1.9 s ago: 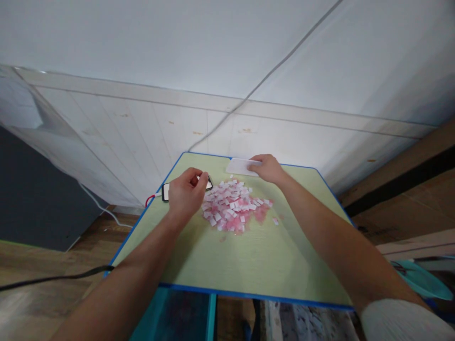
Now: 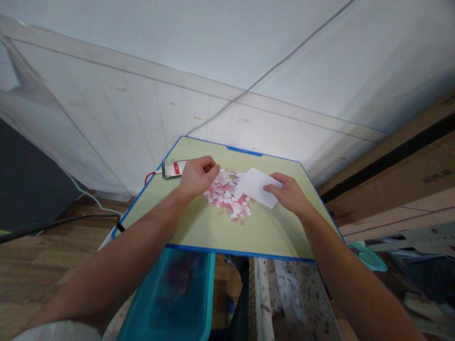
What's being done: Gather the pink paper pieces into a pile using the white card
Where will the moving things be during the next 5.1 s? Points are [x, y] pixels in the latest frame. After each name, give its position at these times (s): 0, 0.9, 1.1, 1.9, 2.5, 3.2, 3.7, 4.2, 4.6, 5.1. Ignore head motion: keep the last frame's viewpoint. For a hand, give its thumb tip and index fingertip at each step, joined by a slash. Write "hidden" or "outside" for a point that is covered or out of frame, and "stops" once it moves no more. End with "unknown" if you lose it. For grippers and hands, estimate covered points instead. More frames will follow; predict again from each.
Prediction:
white card: [259, 187] [287, 182] [286, 177] [285, 185] [293, 187] [280, 192] [278, 192] [280, 202] [268, 202] [274, 198]
small clump of pink paper pieces: hidden hidden hidden hidden hidden [255, 204] [261, 218] stops
right hand: [266, 188]/[265, 186] [294, 182]/[293, 176] [292, 178]/[291, 172] [292, 183]/[290, 181] [296, 186]/[295, 184] [285, 190]/[284, 189] [285, 194]/[284, 193] [286, 201]/[285, 200] [276, 200]/[274, 199] [280, 201]/[279, 198]

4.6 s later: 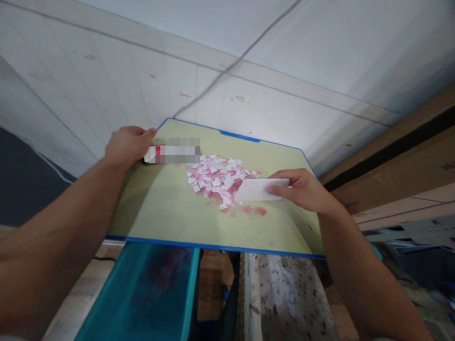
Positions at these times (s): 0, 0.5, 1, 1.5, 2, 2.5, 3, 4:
white card: [262, 190] [269, 186] [310, 208] [274, 215] [259, 211] [254, 197] [332, 225] [275, 241]
small clump of pink paper pieces: [255, 210] [255, 210] [255, 210] [245, 216] [199, 231] stops
right hand: [270, 188]/[269, 187] [276, 189]/[275, 186] [321, 209]/[321, 206] [283, 214]/[283, 214] [267, 212]/[267, 210] [262, 201]/[262, 198] [339, 226]/[341, 223] [279, 246]/[284, 257]

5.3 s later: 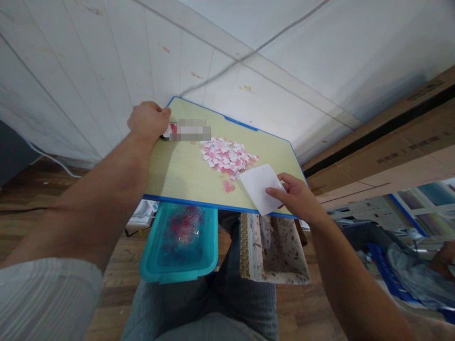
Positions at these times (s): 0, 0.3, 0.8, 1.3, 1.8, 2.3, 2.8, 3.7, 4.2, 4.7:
white card: [262, 189] [252, 186] [252, 189] [252, 189] [249, 198] [244, 203] [243, 198] [249, 197] [240, 193] [220, 212]
small clump of pink paper pieces: [228, 186] [228, 186] [228, 186] [228, 186] [228, 186] [228, 186] [228, 186] [228, 186] [228, 186] [190, 217]
left hand: [169, 110]/[159, 117] [169, 111]/[158, 117] [167, 108]/[157, 114] [182, 140]/[180, 137] [159, 187]/[166, 178] [155, 191]/[164, 179] stops
right hand: [268, 191]/[273, 188] [258, 187]/[260, 185] [258, 191]/[260, 189] [259, 188]/[261, 185] [256, 199]/[256, 196] [252, 202]/[253, 198] [251, 199]/[253, 196] [258, 195]/[258, 192] [247, 193]/[248, 190] [229, 210]/[230, 206]

